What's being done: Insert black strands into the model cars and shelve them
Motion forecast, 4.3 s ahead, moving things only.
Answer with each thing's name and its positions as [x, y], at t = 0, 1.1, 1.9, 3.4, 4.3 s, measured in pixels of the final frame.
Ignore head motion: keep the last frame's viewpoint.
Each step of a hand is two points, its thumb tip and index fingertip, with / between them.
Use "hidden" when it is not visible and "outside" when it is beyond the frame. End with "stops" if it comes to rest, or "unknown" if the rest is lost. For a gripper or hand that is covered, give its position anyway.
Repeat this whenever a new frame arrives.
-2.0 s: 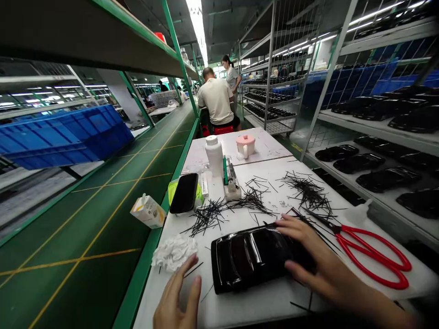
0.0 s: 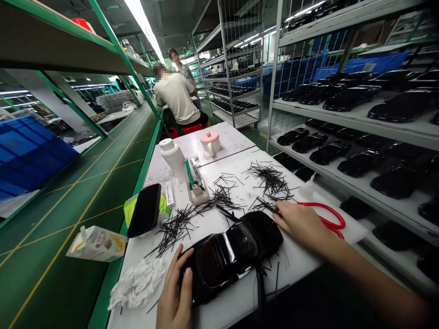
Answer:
black model car: [230, 255] [240, 251] [240, 251] [238, 258] [240, 263]
black tweezers: [272, 209] [340, 227] [318, 232] [257, 262] [264, 303]
left hand: [188, 268]/[192, 251] [292, 266]/[282, 261] [208, 280]/[206, 290] [200, 288]/[187, 266] [182, 275]/[189, 255]
right hand: [277, 212]/[276, 215] [327, 238]/[328, 225] [294, 248]/[305, 235] [253, 269]/[248, 273] [259, 299]/[242, 311]

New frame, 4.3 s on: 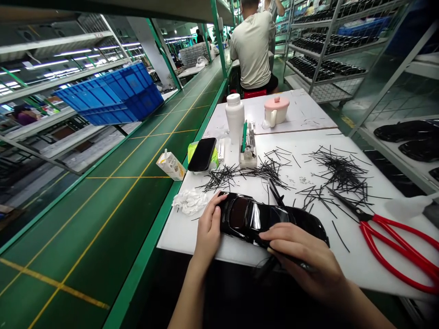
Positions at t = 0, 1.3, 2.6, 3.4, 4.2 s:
black tweezers: [294, 260] [346, 261] [363, 242] [369, 241] [327, 200]
thin black strand: hidden hidden [260, 259] [251, 248] [241, 224]
left hand: [218, 206]/[226, 197] [246, 236]/[247, 227] [251, 247]/[254, 260] [256, 243]/[246, 253] [247, 232]/[243, 231]
right hand: [281, 256]/[266, 252] [318, 266]/[334, 259] [335, 252]/[355, 238] [342, 251]/[364, 238] [337, 205]/[326, 202]

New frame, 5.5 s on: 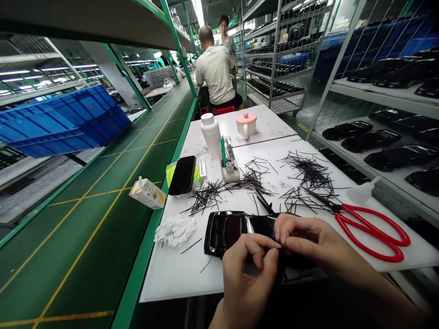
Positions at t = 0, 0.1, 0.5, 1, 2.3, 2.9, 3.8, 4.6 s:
thin black strand: [281, 247] [282, 247] [284, 249] [283, 248] [280, 252] [264, 255] [253, 257] hidden
left hand: [270, 250]/[257, 273] [270, 251]/[258, 274] [274, 253]/[261, 277] [276, 254]/[264, 279] [267, 254]/[260, 265] [250, 256]/[253, 268] [249, 256]/[248, 270] [252, 257]/[252, 255]
right hand: [283, 242]/[284, 250] [283, 244]/[284, 251] [286, 246]/[289, 254] [286, 248]/[289, 256] [296, 254]/[292, 260] [299, 262]/[296, 271] [264, 258]/[248, 255] [277, 263]/[268, 271]

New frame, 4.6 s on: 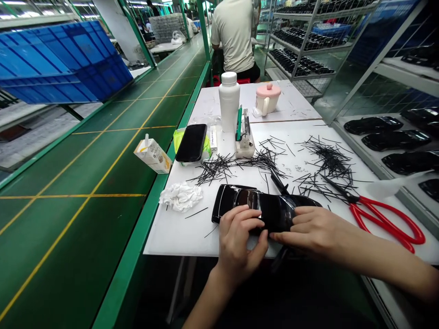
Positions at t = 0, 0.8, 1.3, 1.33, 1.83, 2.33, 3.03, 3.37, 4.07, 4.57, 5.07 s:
red-handled scissors: [370, 213] [370, 213] [370, 213] [370, 213] [370, 213] [370, 213] [364, 211] [356, 224] [338, 255] [334, 254] [333, 252]
thin black strand: hidden hidden hidden hidden [283, 239] [283, 235] [275, 226] [275, 225] [281, 227] stops
left hand: [260, 230]/[263, 228] [259, 228]/[264, 225] [258, 234]/[267, 237] [259, 235]/[268, 237] [274, 239]/[279, 249] [275, 235]/[268, 255] [265, 225]/[261, 241] [264, 224]/[261, 239] [270, 226]/[263, 243] [271, 229]/[265, 246] [272, 230]/[263, 245]
right hand: [285, 238]/[273, 244] [292, 232]/[284, 241] [289, 234]/[286, 242] [289, 235]/[287, 244] [293, 240]/[284, 243] [295, 230]/[286, 233] [372, 217]/[363, 199] unknown

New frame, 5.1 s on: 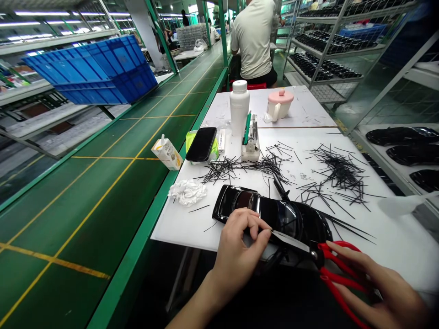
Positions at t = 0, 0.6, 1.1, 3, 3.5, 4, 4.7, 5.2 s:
black model car: [272, 216] [272, 216] [272, 216] [262, 211] [258, 209] stops
red-handled scissors: [331, 264] [332, 266] [399, 234] [392, 234] stops
translucent glue bottle with nozzle: [399, 205] [399, 205] [399, 205] hidden [301, 249] [298, 251] stops
left hand: [265, 230]/[254, 243] [265, 230]/[253, 243] [251, 225]/[248, 241] [243, 227]/[242, 245] [243, 229]/[241, 247] stops
right hand: [332, 280]/[327, 249] [337, 284]/[330, 253] [395, 238]/[394, 222] unknown

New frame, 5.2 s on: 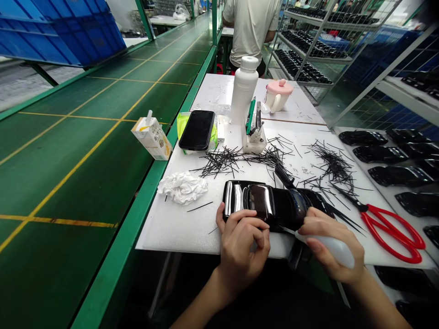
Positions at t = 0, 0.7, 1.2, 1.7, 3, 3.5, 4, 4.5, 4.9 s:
black model car: [274, 207] [275, 207] [285, 205] [298, 204] [304, 203] [304, 203] [304, 203] [299, 206] [298, 206]
black tweezers: [342, 217] [342, 217] [342, 217] [342, 217] [375, 219] [374, 220] [370, 219] [365, 224] [348, 244]
translucent glue bottle with nozzle: [332, 249] [332, 250] [426, 180] [409, 189] stops
left hand: [260, 230]/[262, 251] [261, 229]/[261, 250] [256, 226]/[259, 247] [268, 225]/[275, 248] [285, 224]/[288, 248] [286, 224]/[288, 248] [288, 224]/[288, 249] [269, 222]/[268, 229] [273, 221]/[270, 222]
right hand: [307, 239]/[301, 242] [307, 240]/[301, 242] [402, 182]/[411, 162] [379, 193]/[395, 184] [335, 226]/[347, 221] [337, 228]/[344, 222] [336, 227]/[338, 223] [331, 234]/[334, 234] [328, 241]/[318, 245]

